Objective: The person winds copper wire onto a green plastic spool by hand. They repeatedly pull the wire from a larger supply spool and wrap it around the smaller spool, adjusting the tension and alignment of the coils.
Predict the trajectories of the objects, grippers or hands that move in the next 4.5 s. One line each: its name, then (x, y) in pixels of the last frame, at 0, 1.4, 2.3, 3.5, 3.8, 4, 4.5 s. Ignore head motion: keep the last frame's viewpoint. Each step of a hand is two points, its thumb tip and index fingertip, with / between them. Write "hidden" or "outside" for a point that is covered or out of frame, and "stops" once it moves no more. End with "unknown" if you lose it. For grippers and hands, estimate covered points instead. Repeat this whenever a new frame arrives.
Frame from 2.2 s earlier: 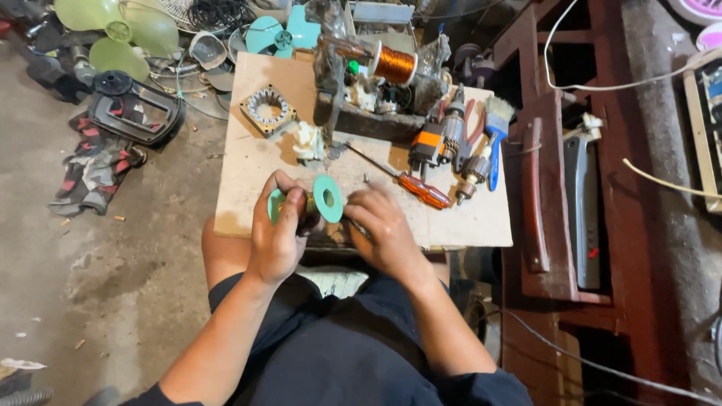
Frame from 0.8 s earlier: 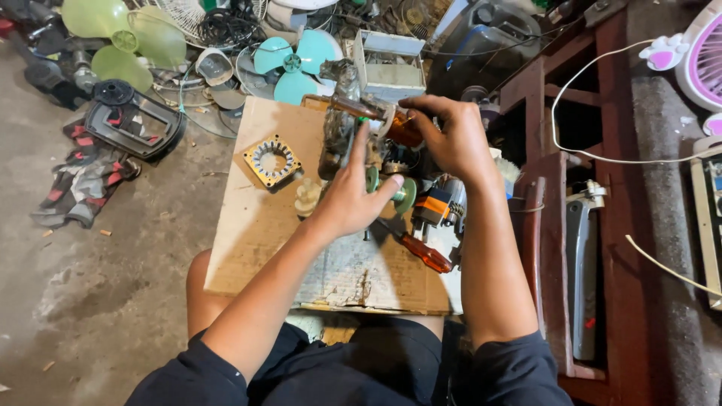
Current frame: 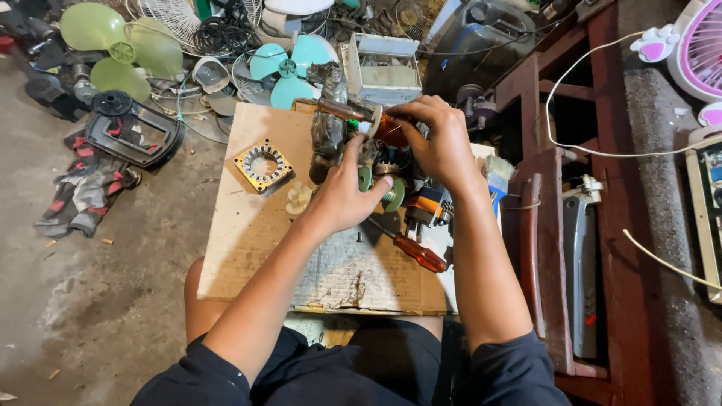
green plastic spool: (380, 187) (382, 192) (365, 298) (303, 299) (317, 352) (308, 352) (328, 384)
thin copper wire strand: hidden hidden (382, 189) (378, 235) (389, 244) (372, 224) (382, 241)
left hand: (391, 180)/(362, 135) (393, 184)/(364, 140) (376, 288)/(373, 228) (299, 284)/(292, 293) (322, 334)/(313, 334) (307, 326)/(310, 335) (331, 360)/(326, 361)
right hand: (396, 120)/(390, 113) (409, 136)/(407, 121) (389, 214)/(389, 206) (324, 393)/(315, 381) (386, 357)/(378, 354) (347, 359)/(331, 358) (354, 376)/(347, 364)

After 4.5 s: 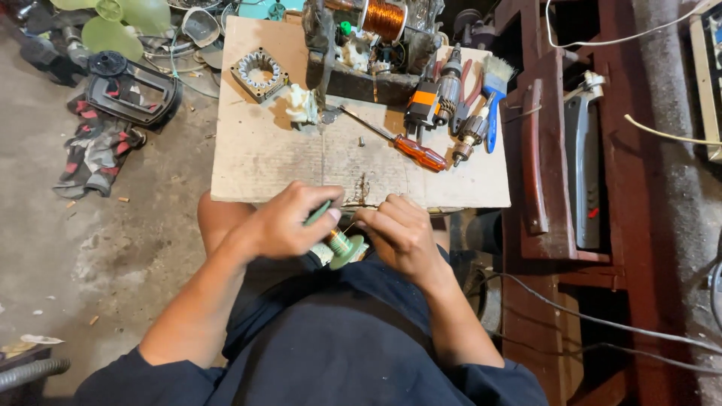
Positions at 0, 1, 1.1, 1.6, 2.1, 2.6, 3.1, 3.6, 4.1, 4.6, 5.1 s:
green plastic spool: (336, 238) (336, 204) (343, 225) (333, 197) (334, 199) (326, 187) (329, 209) (344, 231) (361, 227) (334, 206) (354, 277)
thin copper wire strand: (375, 88) (379, 89) (383, 89) (376, 90) (369, 89) (373, 81) (388, 83) (395, 95) (398, 100) (396, 103) (399, 118)
left hand: (337, 215)/(332, 220) (337, 190)/(325, 187) (342, 207)/(336, 206) (334, 179)/(316, 187) (337, 187)/(324, 191) (307, 161)/(314, 182) (325, 177)/(334, 198) (344, 201)/(348, 219) (376, 220)/(351, 215) (310, 181)/(323, 200) (359, 258)/(354, 259)
right hand: (358, 222)/(352, 216) (356, 229)/(349, 230) (367, 216)/(366, 215) (343, 232)/(344, 230) (332, 234)/(334, 233) (328, 236)/(323, 233) (357, 223)/(351, 226) (369, 230)/(365, 227) (377, 250)/(379, 251) (364, 246)/(364, 246) (389, 268)/(385, 268)

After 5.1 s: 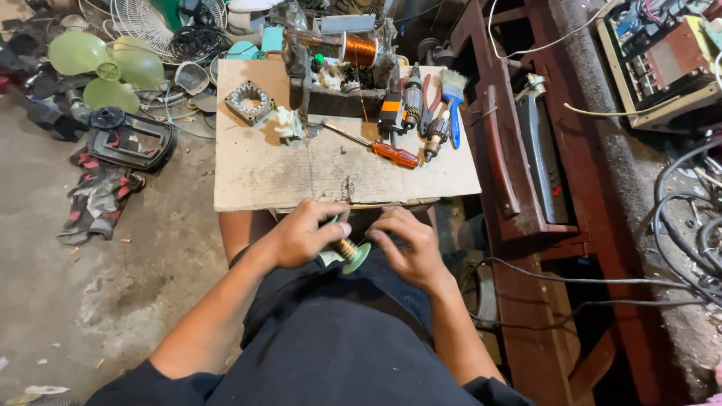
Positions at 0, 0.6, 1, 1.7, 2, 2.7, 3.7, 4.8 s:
green plastic spool: (344, 247) (367, 243) (343, 200) (340, 222) (331, 187) (338, 210) (330, 194) (317, 182)
thin copper wire strand: (363, 109) (355, 104) (349, 106) (353, 107) (346, 104) (331, 104) (342, 106) (337, 106)
left hand: (346, 229)/(343, 233) (365, 232)/(366, 231) (339, 197)/(337, 200) (345, 212)/(339, 206) (322, 179)/(324, 186) (339, 202)/(332, 196) (324, 183)/(319, 189) (304, 167)/(305, 182)
right hand: (372, 232)/(369, 234) (389, 233)/(386, 230) (356, 241)/(354, 236) (362, 222)/(361, 221) (344, 226)/(340, 222) (365, 210)/(362, 209) (339, 222)/(337, 221) (340, 205)/(330, 197)

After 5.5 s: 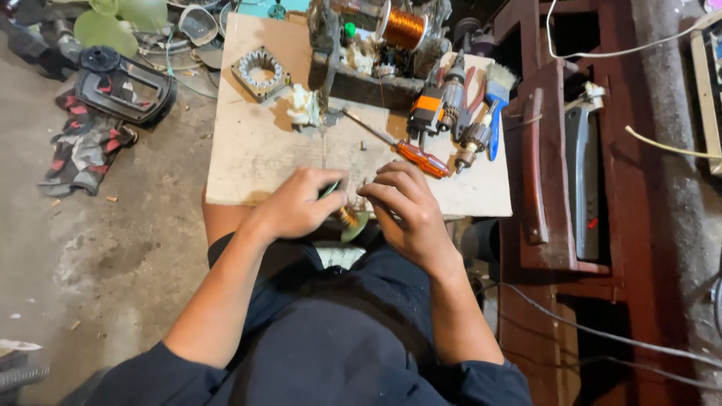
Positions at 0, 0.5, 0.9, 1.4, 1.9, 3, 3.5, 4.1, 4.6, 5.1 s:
green plastic spool: (344, 212) (328, 187) (309, 110) (337, 139) (331, 84) (344, 91) (347, 90) (324, 44) (327, 24) outside
thin copper wire strand: (381, 90) (364, 64) (372, 54) (371, 45) (373, 52) (374, 25) (370, 26) hidden hidden hidden
left hand: (344, 196)/(338, 203) (342, 176)/(352, 178) (314, 100)/(299, 101) (351, 154)/(345, 130) (340, 92)/(330, 68) (359, 99)/(359, 80) (367, 106)/(358, 83) (343, 40)/(316, 43) (347, 25)/(319, 23) outside
right hand: (368, 194)/(360, 191) (350, 144)/(341, 139) (345, 142)/(339, 132) (356, 105)/(350, 100) (356, 97)/(351, 98) (359, 61)/(357, 45) (377, 45)/(355, 39) (387, 51)/outside (374, 41)/outside (382, 32)/outside

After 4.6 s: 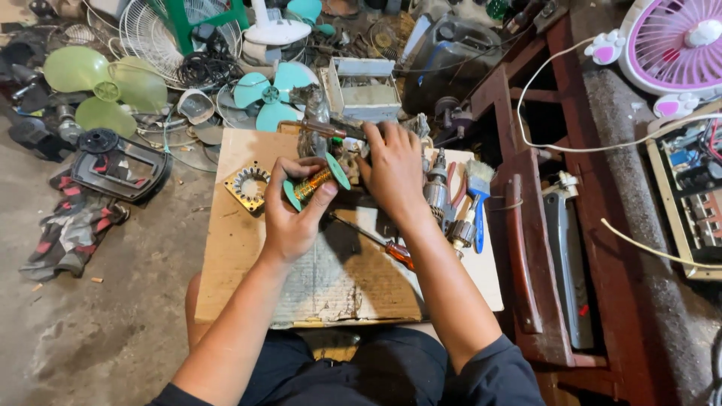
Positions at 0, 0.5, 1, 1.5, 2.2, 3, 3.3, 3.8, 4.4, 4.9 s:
green plastic spool: (315, 183) (262, 87) (252, 87) (216, 94) (299, 201) (321, 189) (330, 179) (364, 188) (374, 181) (368, 171)
left hand: (334, 184)/(308, 179) (276, 79)/(259, 88) (265, 79)/(248, 86) (229, 81)/(212, 90) (310, 200)/(294, 196) (327, 188)/(308, 188) (344, 176)/(323, 177) (379, 192)/(355, 141) (389, 190)/(363, 146) (387, 173)/(376, 154)
right hand: (360, 161)/(365, 127) (367, 157)/(360, 133) (358, 153)/(359, 128) (367, 136)/(369, 129) (360, 142)/(364, 136) (363, 122)/(361, 117) (380, 124)/(375, 119) (379, 129)/(375, 126) (381, 131)/(379, 133) (384, 128)/(380, 133)

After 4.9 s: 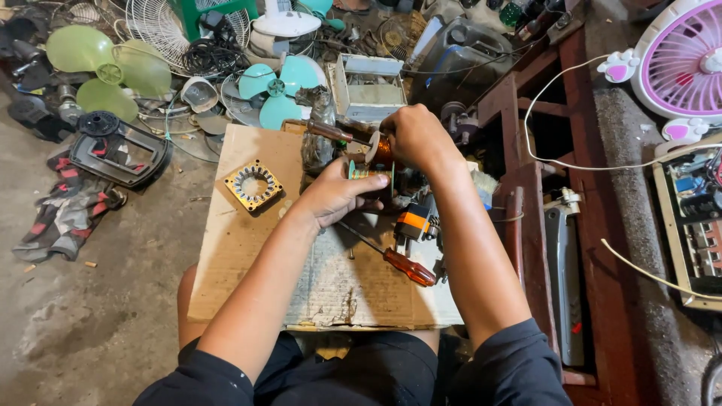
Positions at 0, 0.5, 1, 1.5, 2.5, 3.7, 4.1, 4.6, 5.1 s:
green plastic spool: (371, 178) (377, 230) (366, 303) (331, 347) outside (347, 350) (344, 347) (340, 380) (336, 369)
thin copper wire strand: hidden hidden (375, 207) (385, 257) (374, 275) (376, 257) (392, 258) (400, 265) (400, 273)
left hand: (391, 182)/(380, 161) (396, 245)/(374, 189) (384, 315)/(377, 255) (352, 356)/(343, 300) outside/(342, 382) (360, 354)/(343, 329) (318, 334)/(327, 321) (322, 354)/(343, 358) (327, 335)/(346, 335)
right hand: (391, 134)/(386, 138) (396, 149)/(395, 147) (397, 233)/(374, 211) (373, 336)/(363, 325) (380, 382)/(370, 374) outside/(349, 405) (366, 393)/(360, 394) (388, 374)/(378, 373) (403, 375)/(395, 374)

